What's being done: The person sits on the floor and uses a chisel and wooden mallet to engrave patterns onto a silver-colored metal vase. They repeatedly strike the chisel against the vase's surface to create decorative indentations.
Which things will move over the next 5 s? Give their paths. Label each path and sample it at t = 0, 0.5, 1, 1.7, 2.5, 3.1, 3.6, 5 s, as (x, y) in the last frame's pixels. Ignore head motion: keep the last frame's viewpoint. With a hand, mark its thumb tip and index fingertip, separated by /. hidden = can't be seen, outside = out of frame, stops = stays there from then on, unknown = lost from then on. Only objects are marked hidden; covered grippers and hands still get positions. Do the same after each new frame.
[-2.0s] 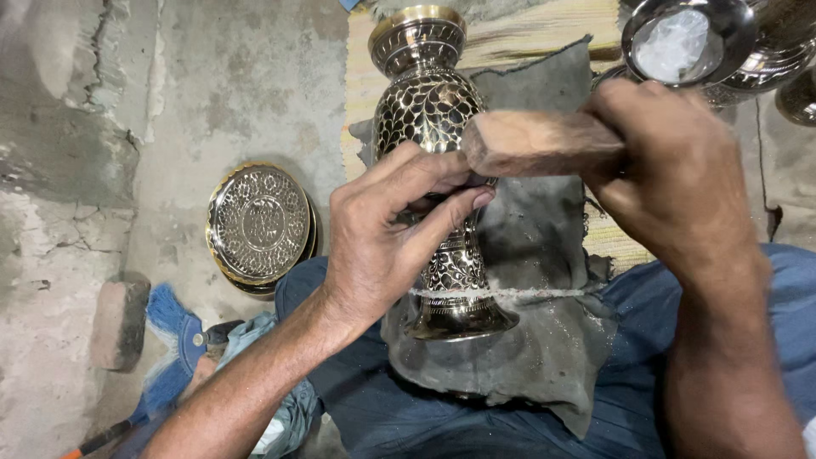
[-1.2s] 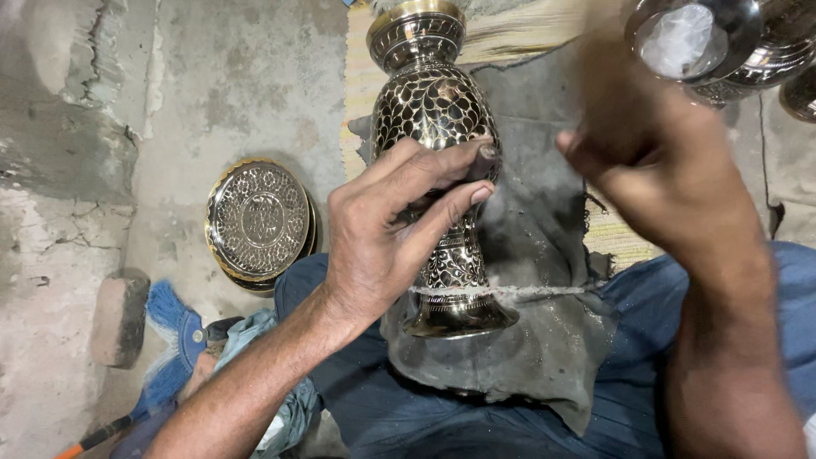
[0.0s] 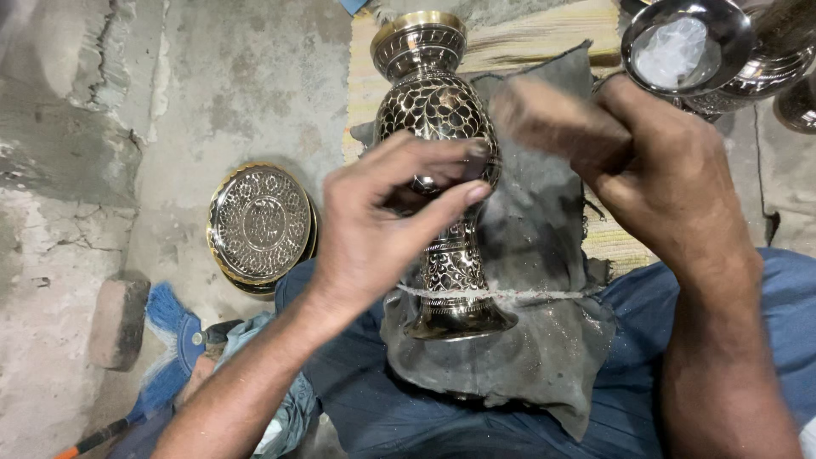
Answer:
wooden block mallet: (567, 125) (570, 125) (555, 148) (550, 148) (629, 117) (545, 152) (569, 139) (526, 124)
small metal chisel: (473, 161) (475, 176) (473, 179) (471, 182) (477, 174) (467, 186) (481, 174) (455, 188)
left hand: (477, 198)/(470, 157) (472, 208)/(466, 167) (477, 206)/(472, 165) (475, 208)/(470, 169) (472, 210)/(472, 161) (473, 207)/(472, 166) (476, 211)/(471, 161) (464, 209)/(454, 175)
right hand: (578, 148)/(595, 125) (571, 143)/(600, 109) (586, 152)/(598, 135) (597, 172)/(604, 143) (571, 148)/(607, 144) (592, 164)/(599, 143) (586, 164)/(598, 128) (555, 110)/(569, 70)

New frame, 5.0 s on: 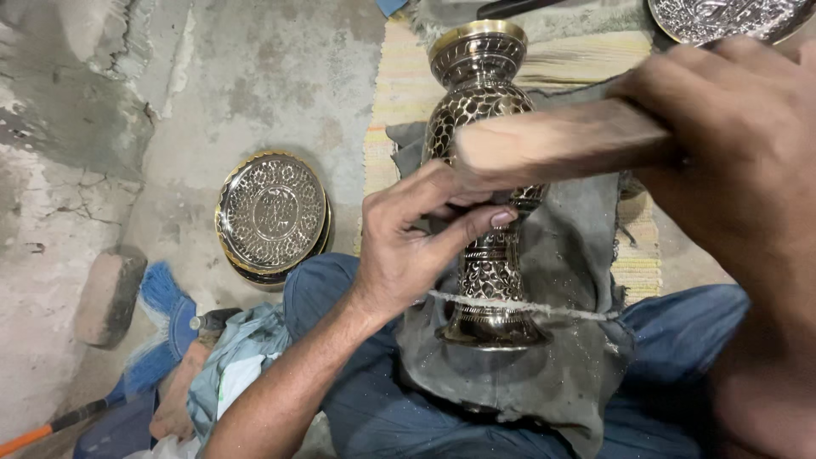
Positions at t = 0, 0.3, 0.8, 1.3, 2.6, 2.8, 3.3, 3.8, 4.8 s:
wooden block mallet: (574, 144) (567, 165) (565, 165) (588, 170) (720, 91) (621, 132) (603, 133) (546, 98) (600, 135)
small metal chisel: (495, 199) (490, 206) (491, 205) (492, 203) (493, 195) (510, 198) (475, 188) (384, 95) (519, 184)
left hand: (501, 220)/(495, 186) (501, 221)/(494, 187) (497, 225)/(494, 183) (492, 226)/(491, 185) (489, 220)/(485, 174) (503, 227)/(502, 185) (475, 203)/(467, 176) (370, 91)/(366, 67) (517, 216)/(507, 180)
right hand: (604, 134)/(627, 97) (601, 156)/(617, 131) (609, 168)/(629, 134) (610, 178)/(631, 143) (614, 142)/(631, 130) (608, 161)/(632, 106) (597, 167)/(615, 114) (536, 175)/(542, 85) (611, 193)/(604, 125)

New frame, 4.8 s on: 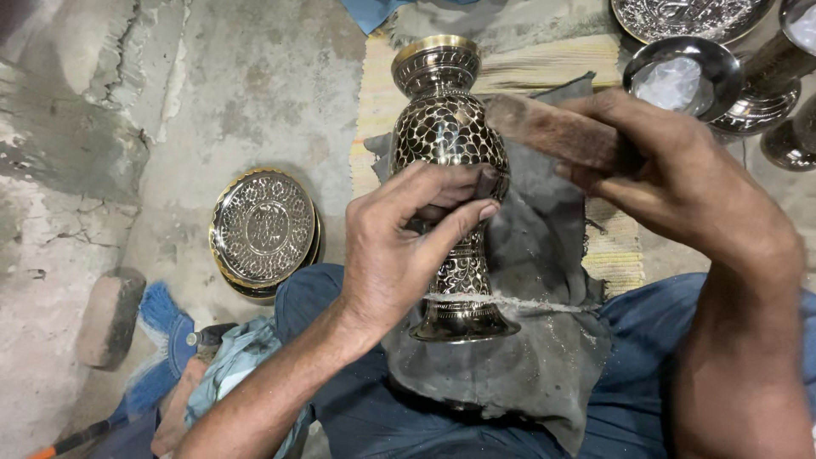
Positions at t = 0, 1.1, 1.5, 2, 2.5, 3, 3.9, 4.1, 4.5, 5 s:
wooden block mallet: (565, 134) (652, 88) (567, 153) (591, 135) (629, 110) (633, 105) (571, 161) (565, 156) (585, 119) (687, 87)
left hand: (485, 215)/(473, 181) (491, 210)/(489, 173) (494, 212)/(490, 173) (491, 211)/(491, 174) (487, 213)/(487, 173) (489, 212)/(489, 172) (492, 212)/(494, 169) (496, 216)/(492, 179) (471, 212)/(467, 178) (476, 214)/(469, 172)
right hand: (581, 189)/(568, 124) (591, 114)/(623, 83) (571, 152)/(580, 109) (571, 152)/(583, 132) (568, 157)/(587, 161) (563, 163)/(575, 160) (598, 166)/(608, 135) (605, 172)/(596, 136) (578, 156)/(598, 111) (590, 126)/(614, 117)

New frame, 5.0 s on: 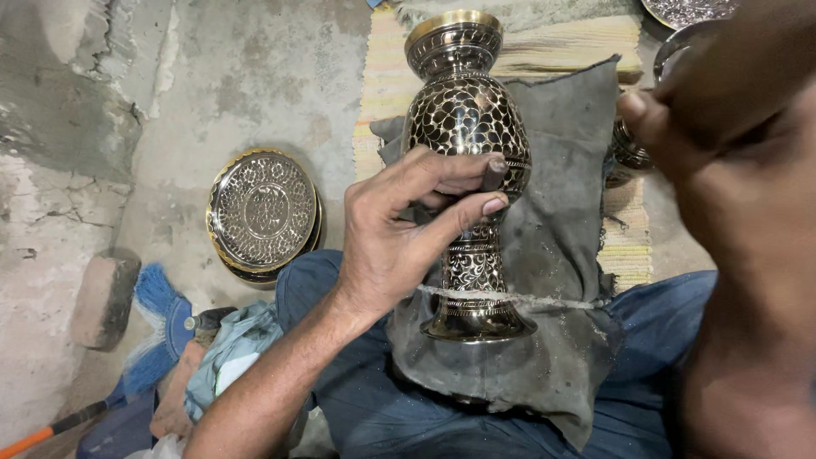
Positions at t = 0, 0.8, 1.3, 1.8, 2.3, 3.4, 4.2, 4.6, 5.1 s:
wooden block mallet: (727, 77) (654, 82) (616, 118) (555, 158) (561, 152) (592, 135) (740, 100) (573, 161) (579, 172)
small metal chisel: (493, 176) (491, 176) (489, 177) (484, 185) (484, 184) (486, 178) (475, 180) stops
left hand: (492, 206)/(487, 162) (490, 206)/(485, 164) (486, 209)/(485, 166) (486, 207)/(483, 169) (484, 206)/(481, 166) (480, 211)/(483, 173) (475, 209)/(473, 164) (472, 211)/(467, 165) (470, 211)/(466, 165)
right hand: (616, 116)/(643, 107) (586, 153)/(610, 143) (579, 160)/(596, 126) (600, 175)/(608, 142) (607, 163)/(614, 129) (593, 163)/(616, 110) (636, 127)/(656, 126) (602, 173)/(620, 135) (614, 176)/(629, 140)

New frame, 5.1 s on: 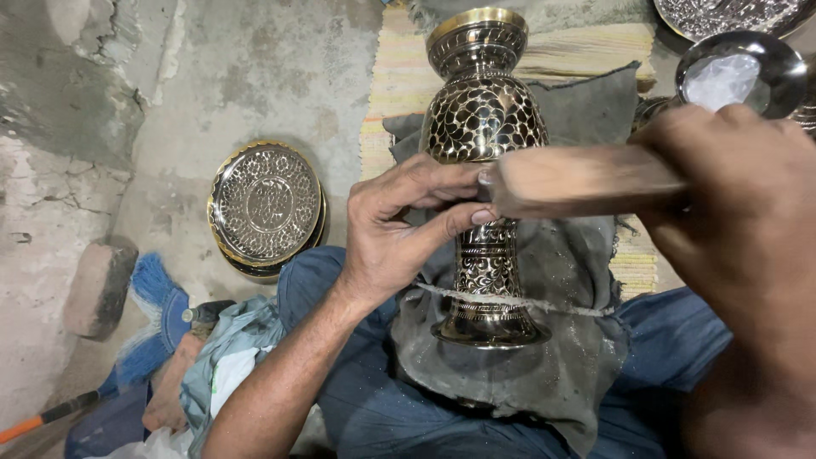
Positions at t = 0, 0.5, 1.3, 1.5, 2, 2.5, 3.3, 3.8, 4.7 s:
wooden block mallet: (593, 180) (623, 159) (580, 178) (730, 125) (640, 144) (568, 96) (607, 92) (605, 123) (587, 161)
small metal chisel: (485, 186) (486, 190) (482, 190) (482, 184) (503, 184) (383, 94) (517, 173) (527, 178) (521, 184)
left hand: (482, 215)/(481, 167) (478, 214)/(479, 174) (475, 216)/(475, 177) (480, 206)/(479, 166) (501, 213)/(500, 167) (365, 80)/(373, 73) (510, 207)/(511, 171) (525, 210)/(526, 170) (521, 208)/(523, 172)
right hand: (628, 185)/(647, 150) (616, 163)/(650, 133) (625, 181)/(649, 154) (631, 154)/(674, 131) (622, 162)/(649, 130) (532, 171)/(561, 98) (585, 165)/(621, 122) (653, 165)/(640, 85) (618, 180)/(627, 148)

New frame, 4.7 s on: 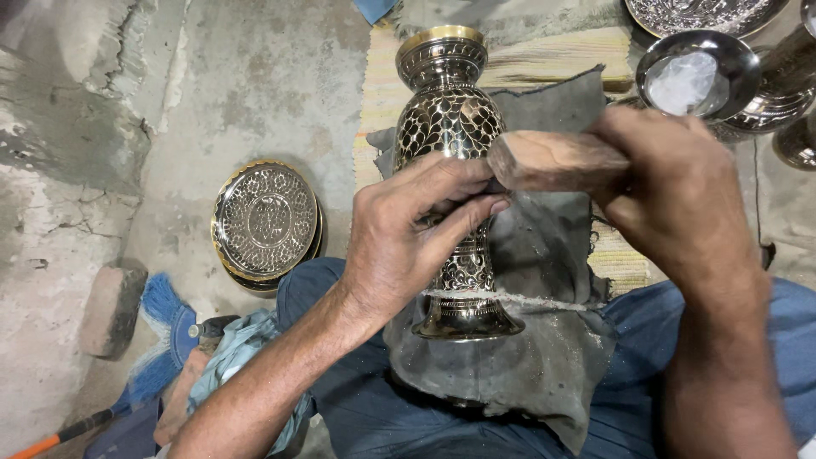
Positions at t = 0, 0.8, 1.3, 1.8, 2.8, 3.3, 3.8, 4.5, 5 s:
wooden block mallet: (564, 161) (636, 124) (625, 140) (562, 162) (574, 157) (574, 153) (580, 132) (653, 126) (642, 118)
left hand: (497, 208)/(495, 173) (495, 212)/(498, 171) (495, 212)/(495, 167) (492, 214)/(490, 175) (509, 215)/(512, 176) (501, 204)/(502, 169) (485, 211)/(481, 172) stops
right hand: (595, 177)/(599, 146) (576, 160)/(609, 144) (580, 178)/(596, 171) (604, 182)/(609, 159) (587, 161)/(597, 137) (598, 193)/(615, 133) (606, 151)/(626, 93) (602, 151)/(624, 142) (580, 172)/(605, 164)

